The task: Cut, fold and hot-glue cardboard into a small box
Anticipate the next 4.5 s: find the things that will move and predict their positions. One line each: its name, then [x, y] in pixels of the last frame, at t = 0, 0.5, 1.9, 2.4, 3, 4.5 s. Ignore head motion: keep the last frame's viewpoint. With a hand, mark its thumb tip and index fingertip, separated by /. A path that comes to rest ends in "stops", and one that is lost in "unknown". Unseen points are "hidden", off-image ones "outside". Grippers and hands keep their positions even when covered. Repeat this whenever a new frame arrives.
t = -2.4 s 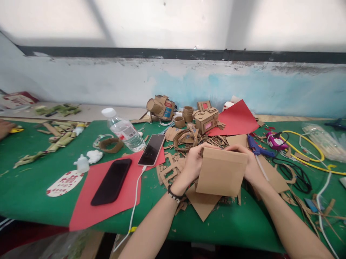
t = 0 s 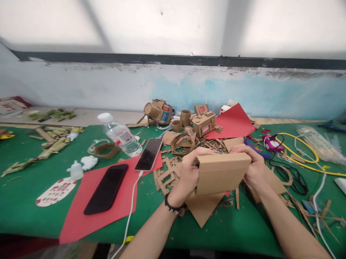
folded brown cardboard box sleeve: [223, 173] [218, 160] [213, 137] [219, 139] stops
left hand: [213, 162]/[214, 157] [209, 163]/[210, 151] [207, 147]/[202, 147] [216, 153]/[209, 153] [220, 156]/[211, 149] [217, 154]/[213, 149]
right hand: [233, 157]/[232, 155] [251, 148]/[239, 144] [226, 153]/[226, 152] [221, 155]/[221, 152] [221, 156]/[221, 152] [222, 155]/[223, 150]

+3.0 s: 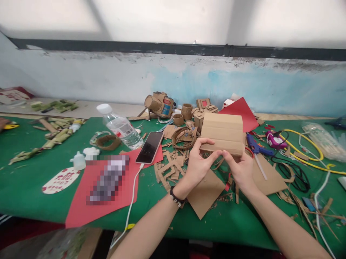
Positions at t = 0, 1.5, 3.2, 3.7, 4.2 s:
folded brown cardboard box sleeve: [222, 134] [223, 135] [213, 128] stops
left hand: [222, 150]/[213, 144] [219, 148]/[215, 143] [209, 143]/[205, 139] [206, 142]/[206, 138] [202, 143]/[205, 136]
right hand: [223, 151]/[223, 147] [224, 150]/[225, 145] [231, 144]/[233, 139] [232, 143]/[233, 142] [228, 144]/[229, 144]

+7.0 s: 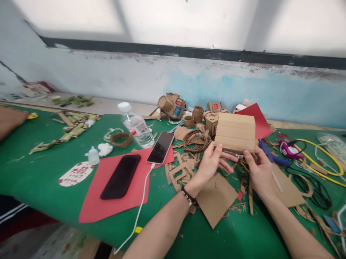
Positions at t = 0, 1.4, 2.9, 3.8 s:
folded brown cardboard box sleeve: [235, 133] [242, 136] [239, 135] [236, 140]
left hand: [224, 143]/[224, 149] [235, 151]/[232, 146] [229, 147]/[226, 152] [220, 142]/[217, 143]
right hand: [245, 153]/[246, 151] [238, 156]/[238, 151] unknown

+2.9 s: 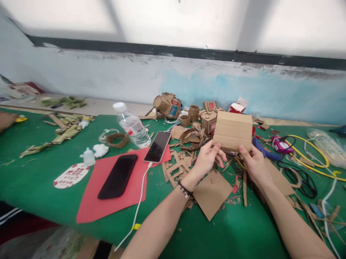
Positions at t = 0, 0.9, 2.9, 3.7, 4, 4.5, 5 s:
folded brown cardboard box sleeve: [233, 132] [230, 136] [237, 142] [266, 135] [269, 135] [253, 141] [231, 142]
left hand: [223, 142]/[221, 148] [215, 138]/[212, 140] [228, 150]/[228, 148] [171, 125]/[174, 127] [144, 131]/[148, 132] [214, 134]/[212, 129] [220, 141]/[212, 126]

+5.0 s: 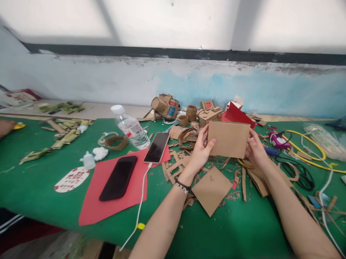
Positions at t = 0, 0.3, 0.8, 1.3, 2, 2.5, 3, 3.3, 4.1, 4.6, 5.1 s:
folded brown cardboard box sleeve: [228, 140] [229, 143] [236, 146] [234, 149] [233, 150] [244, 144] stops
left hand: [217, 138]/[210, 125] [221, 142]/[212, 129] [230, 152]/[217, 139] [231, 153]/[218, 140] [230, 154]/[216, 142] [225, 148]/[216, 136] [219, 143]/[220, 135] stops
right hand: [247, 137]/[245, 128] [238, 147]/[240, 132] [236, 152]/[241, 139] [235, 149]/[239, 140] [234, 151]/[237, 143] [247, 144]/[253, 139] [245, 143]/[252, 137] stops

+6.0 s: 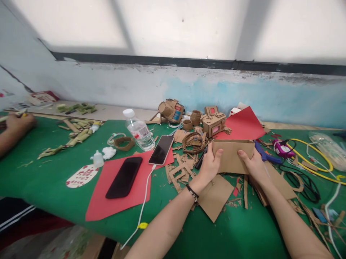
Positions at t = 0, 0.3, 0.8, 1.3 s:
folded brown cardboard box sleeve: [233, 157] [234, 156] [235, 156] [238, 152]
right hand: [237, 151]/[240, 145] [238, 152]/[241, 145] [240, 154]/[245, 146] [248, 152]/[248, 139]

